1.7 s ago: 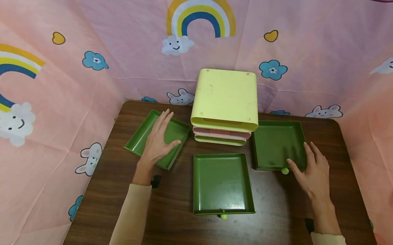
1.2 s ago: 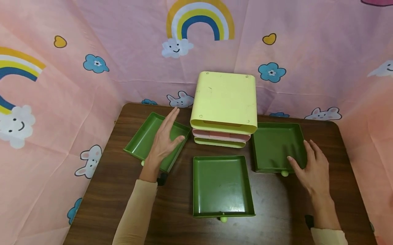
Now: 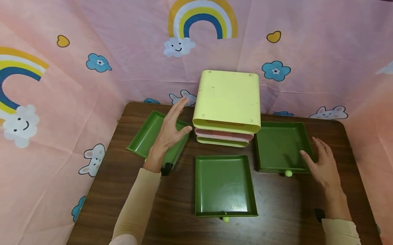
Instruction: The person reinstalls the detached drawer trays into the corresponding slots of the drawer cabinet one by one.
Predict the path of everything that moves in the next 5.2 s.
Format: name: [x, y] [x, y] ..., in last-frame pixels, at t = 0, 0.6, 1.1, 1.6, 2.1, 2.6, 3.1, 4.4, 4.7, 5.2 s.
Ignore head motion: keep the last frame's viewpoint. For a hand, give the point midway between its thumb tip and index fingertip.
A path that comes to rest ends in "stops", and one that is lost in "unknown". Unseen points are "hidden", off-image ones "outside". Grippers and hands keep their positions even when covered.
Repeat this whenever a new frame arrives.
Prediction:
green drawer tray: [283, 148] [283, 148] [283, 148] [284, 148] [286, 148] [285, 149] [289, 157] [297, 169] [296, 176] [293, 178]
left hand: [184, 113] [192, 112] [196, 106] stops
right hand: [302, 144] [302, 143] [301, 145] [302, 146] [303, 154] [304, 159] [311, 166] [323, 179] [323, 185] [321, 188]

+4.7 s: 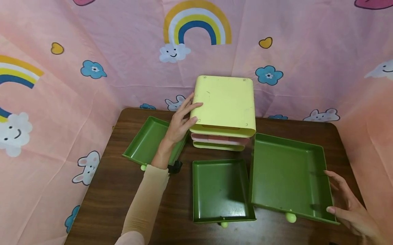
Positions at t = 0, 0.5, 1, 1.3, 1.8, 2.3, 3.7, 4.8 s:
green drawer tray: [291, 178] [289, 180] [276, 180] [271, 179] [254, 176] [242, 177] [223, 163] [222, 154]
right hand: [318, 186] [316, 189] [306, 187] [301, 186] [282, 183] [270, 182] [251, 169] [248, 160]

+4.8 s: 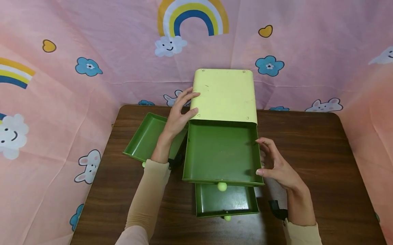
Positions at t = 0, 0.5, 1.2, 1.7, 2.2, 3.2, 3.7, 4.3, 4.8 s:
green drawer tray: [223, 150] [223, 148] [222, 144] [222, 142] [221, 141] [221, 135] [221, 134] [221, 133] [221, 131]
right hand: [249, 155] [249, 153] [248, 147] [247, 144] [247, 148] [245, 146] stops

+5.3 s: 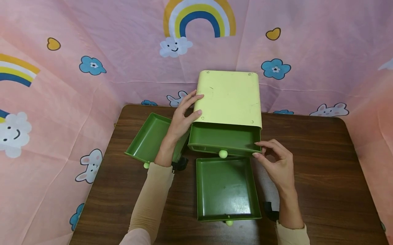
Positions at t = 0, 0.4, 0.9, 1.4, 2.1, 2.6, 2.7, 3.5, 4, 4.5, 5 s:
right hand: [249, 149] [250, 144] [251, 141] [252, 135] [256, 129] [255, 126] [255, 127] [253, 128] [254, 131] [250, 141] [250, 146]

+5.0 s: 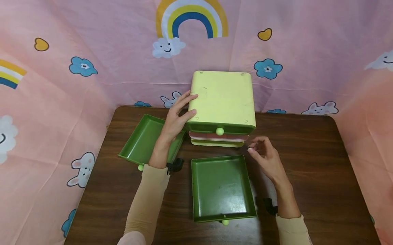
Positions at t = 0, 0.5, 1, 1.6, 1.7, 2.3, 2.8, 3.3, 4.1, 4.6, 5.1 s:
right hand: [244, 145] [247, 151] [245, 157] [242, 166] [241, 166] [240, 171] [239, 173] [238, 177] stops

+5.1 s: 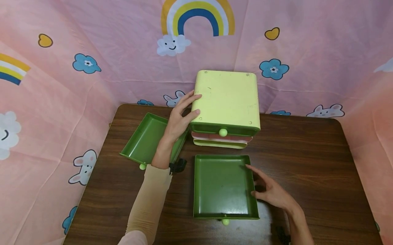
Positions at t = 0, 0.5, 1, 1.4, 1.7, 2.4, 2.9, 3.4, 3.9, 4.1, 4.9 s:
green drawer tray: [224, 186] [222, 180] [220, 175] [219, 171] [219, 170] [218, 167] [218, 164] [219, 162] [219, 159] stops
right hand: [242, 178] [239, 173] [237, 169] [237, 166] [237, 165] [236, 162] [236, 161] [236, 159] [235, 158] stops

